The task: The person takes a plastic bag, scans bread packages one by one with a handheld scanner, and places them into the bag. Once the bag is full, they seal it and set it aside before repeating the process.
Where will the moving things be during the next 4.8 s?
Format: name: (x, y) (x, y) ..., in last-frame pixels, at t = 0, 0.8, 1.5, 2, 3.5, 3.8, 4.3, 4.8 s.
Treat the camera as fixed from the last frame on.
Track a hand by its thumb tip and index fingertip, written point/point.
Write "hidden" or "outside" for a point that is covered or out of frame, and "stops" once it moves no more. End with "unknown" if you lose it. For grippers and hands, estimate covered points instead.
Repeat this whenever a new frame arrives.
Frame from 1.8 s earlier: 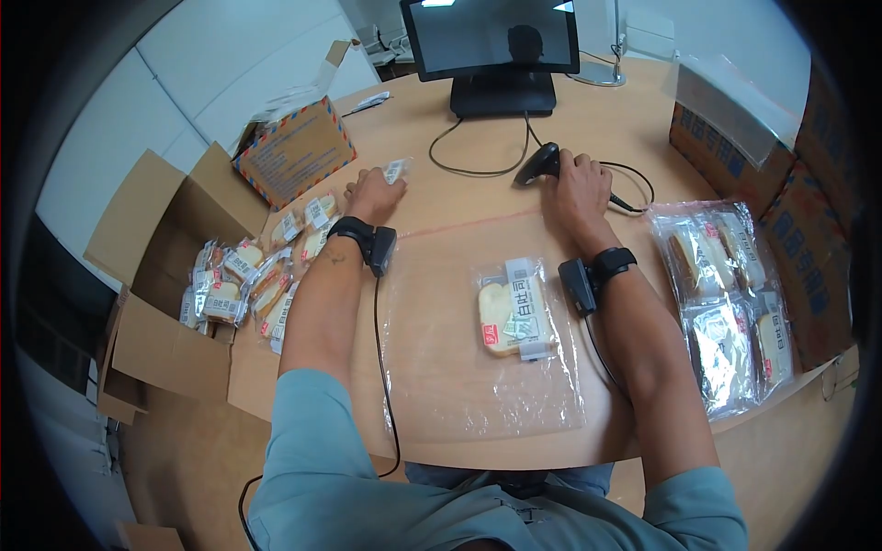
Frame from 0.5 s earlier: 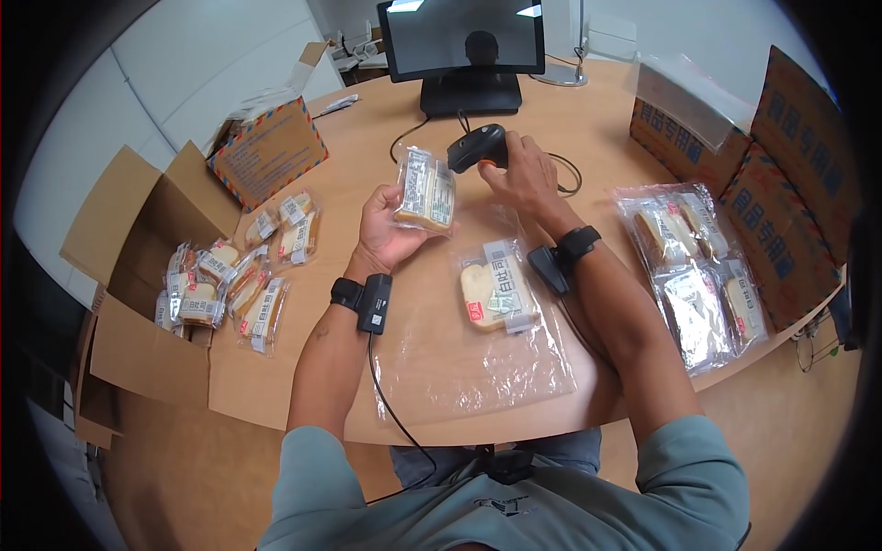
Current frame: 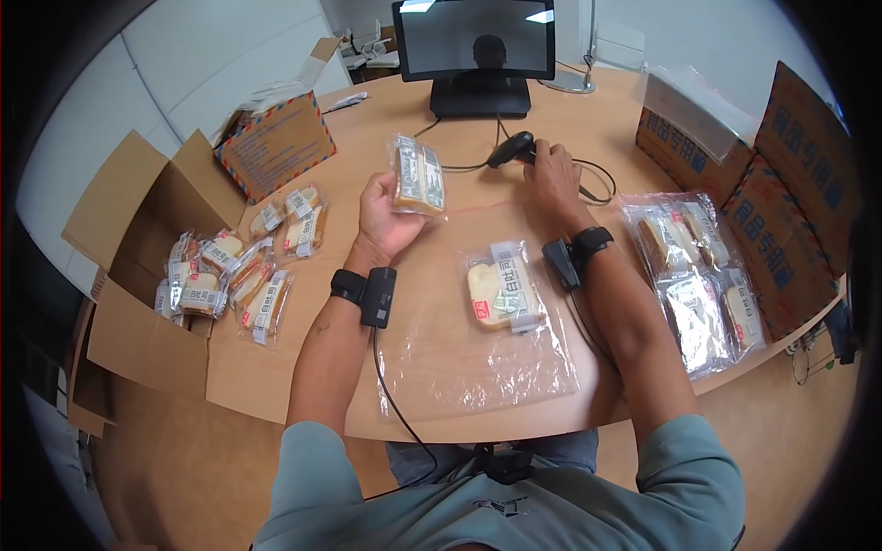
black handheld barcode scanner: (522, 147) (459, 176) (459, 176) (459, 176) (459, 176) (459, 176) (526, 159) (553, 143)
wrapped bread slice: (418, 176) (437, 156) (426, 164) (430, 188) (420, 311) stops
wrapped bread slice: (302, 201) (302, 201) (302, 201) (302, 201) (302, 201) (305, 197) (310, 190) (420, 174)
left hand: (392, 171)/(424, 158) (410, 199)/(396, 162) (396, 237)/(394, 236) (398, 227)/(405, 219) (399, 221)/(396, 213) (329, 199)/(312, 183) (327, 193)/(322, 185) (393, 184)/(400, 170)
right hand: (532, 167)/(538, 152) (474, 135)/(471, 136) (464, 142)/(457, 142) (463, 157)/(455, 159) (420, 191)/(423, 192) (533, 135)/(536, 121) (522, 180)/(533, 159) (525, 161)/(541, 147)

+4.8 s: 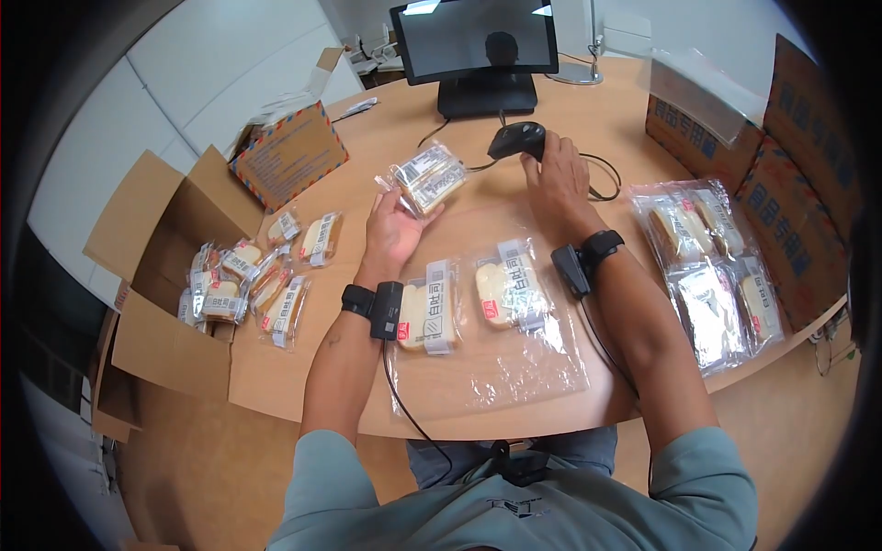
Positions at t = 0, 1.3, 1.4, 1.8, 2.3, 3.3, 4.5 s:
black handheld barcode scanner: (528, 139) (483, 150) (489, 147) (524, 159) (513, 159) hidden (528, 143)
wrapped bread slice: (427, 176) (434, 178) (432, 173) (428, 164) (438, 148) (444, 167) (499, 249)
left hand: (399, 188)/(407, 174) (422, 187)/(416, 184) (419, 186)/(413, 183) (423, 183)/(419, 181) (439, 186)/(436, 181) (441, 224)/(437, 225) (439, 222)/(431, 227)
right hand: (528, 157)/(544, 143) (483, 170)/(505, 154) (490, 165)/(511, 151) (532, 172)/(547, 161) (519, 141)/(535, 129) (472, 146)/(469, 144) (509, 204)/(507, 211)

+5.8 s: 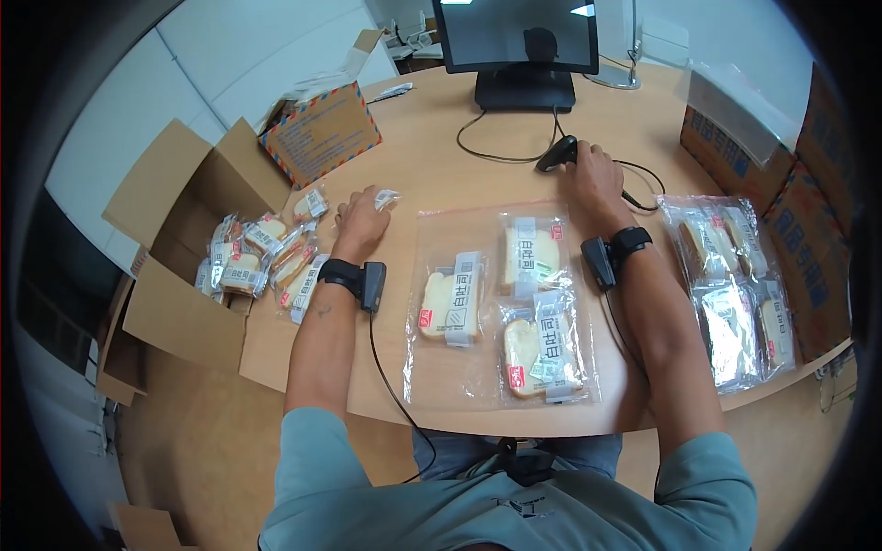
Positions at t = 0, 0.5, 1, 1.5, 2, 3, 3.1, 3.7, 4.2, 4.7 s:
black handheld barcode scanner: (566, 150) (576, 140) (534, 143) (534, 145) (555, 157) stops
wrapped bread slice: (379, 202) (400, 162) (464, 184) (465, 183) (426, 158) (486, 153) (481, 161) (473, 204) (453, 243) (450, 256)
left hand: (385, 210)/(376, 191) (375, 156)/(396, 140) (461, 185)/(471, 162) (462, 183)/(469, 160) (430, 166)/(434, 145) (448, 225)/(445, 215) (446, 225)/(443, 216) (446, 215)/(440, 220) stops
right hand: (574, 166)/(578, 155) (577, 155)/(591, 150) (531, 164)/(554, 145) (528, 165)/(551, 147) (559, 176)/(566, 159) (512, 112)/(508, 116) (500, 117)/(496, 122) (475, 165)/(474, 171) (455, 201)/(448, 206) (462, 201)/(459, 202)

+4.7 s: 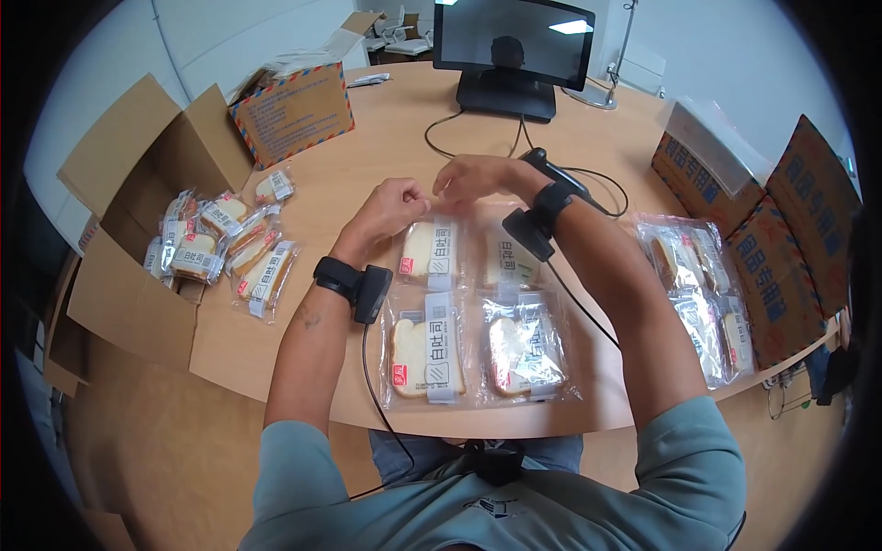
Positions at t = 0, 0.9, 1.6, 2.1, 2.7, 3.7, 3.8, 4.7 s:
large clear zip bag: (477, 300) (474, 301) (478, 303) (485, 304) (478, 300) (482, 237) (485, 232) (724, 256)
wrapped bread slice: (522, 351) (522, 351) (522, 351) (522, 351) (522, 351) (563, 361) (579, 375) hidden
wrapped bread slice: (426, 354) (426, 354) (426, 354) (426, 354) (426, 354) (445, 346) (448, 349) (758, 436)
wrapped bread slice: (510, 256) (510, 256) (510, 256) (510, 256) (510, 256) (541, 186) (548, 175) (738, 168)
wrapped bread slice: (430, 251) (430, 251) (430, 251) (430, 251) (430, 251) (417, 176) (409, 163) (568, 126)
left hand: (427, 205)/(421, 208) (407, 217)/(395, 203) (467, 248)/(466, 229) (504, 345)/(533, 311) (421, 213)/(394, 210) (364, 102)/(376, 96) (343, 79)/(355, 71) outside
right hand: (446, 197)/(440, 198) (537, 213)/(544, 209) (532, 213)/(549, 214) (537, 208)/(548, 213) (535, 212)/(539, 224) (577, 131)/(560, 133) (589, 110)/(572, 109) (749, 47)/(733, 58)

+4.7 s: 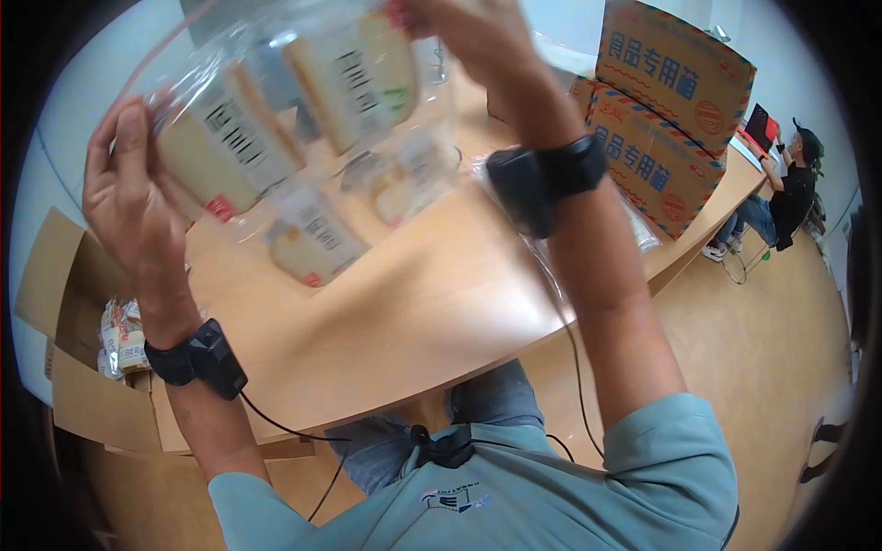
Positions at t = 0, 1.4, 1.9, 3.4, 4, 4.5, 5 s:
large clear zip bag: (324, 145) (568, 193) (565, 195) (545, 199) stops
wrapped bread slice: (407, 179) (619, 214) (621, 213) (624, 205) stops
wrapped bread slice: (310, 237) (570, 235) (580, 235) stops
wrapped bread slice: (356, 76) (568, 158) stops
wrapped bread slice: (227, 145) (516, 167) stops
large clear zip bag: hidden hidden hidden (533, 37) (239, 139) (344, 281) (338, 294)
left hand: (130, 119)/(141, 100) (481, 148)/(460, 154) (519, 176)/(509, 178) (271, 227)/(279, 226) (187, 220)/(228, 207) (256, 345)/(262, 356) (288, 349)/(280, 320)
right hand: outside (581, 133)/(587, 136) (583, 140)/(585, 149) (548, 14)/(555, 18) (282, 130)/(289, 128) (356, 241)/(362, 236) (368, 266)/(357, 263)

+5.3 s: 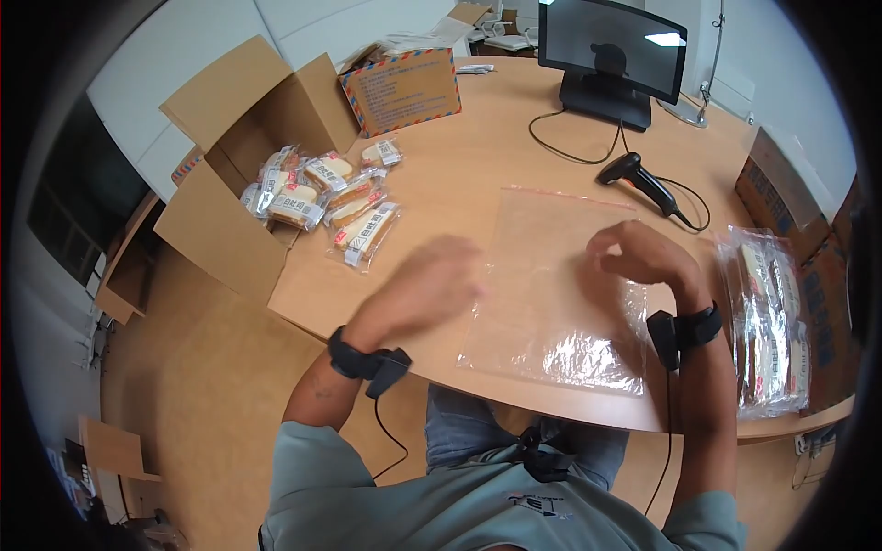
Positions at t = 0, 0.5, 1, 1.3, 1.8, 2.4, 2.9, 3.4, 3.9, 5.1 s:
black handheld barcode scanner: (639, 176) (636, 172) (637, 172) (647, 155) (633, 157) (636, 156) (652, 161) (662, 156) (662, 156) hidden
wrapped bread slice: (368, 233) (413, 218) (536, 146) (556, 174) (560, 180) (560, 181) (533, 131) (579, 150) (601, 163) (573, 192)
large clear zip bag: (562, 289) (562, 289) (562, 289) (562, 289) (562, 289) (562, 289) (562, 289) (562, 289) (563, 293) (575, 307)
left hand: (476, 293)/(476, 260) (407, 238)/(401, 233) (511, 150)/(538, 146) (551, 178)/(559, 169) (556, 186)/(566, 175) (554, 186)/(564, 175) (532, 148)/(534, 125) (554, 184)/(568, 143) (514, 196)/(516, 182) (522, 200)/(522, 200)
right hand: (608, 266)/(600, 256) (651, 189)/(660, 168) (648, 196)/(650, 181) (650, 179)/(659, 175) (620, 179)/(642, 169) (619, 180)/(642, 170) (647, 184)/(657, 174) (640, 141)/(629, 160) (628, 169)/(621, 162) (594, 167)/(588, 162)

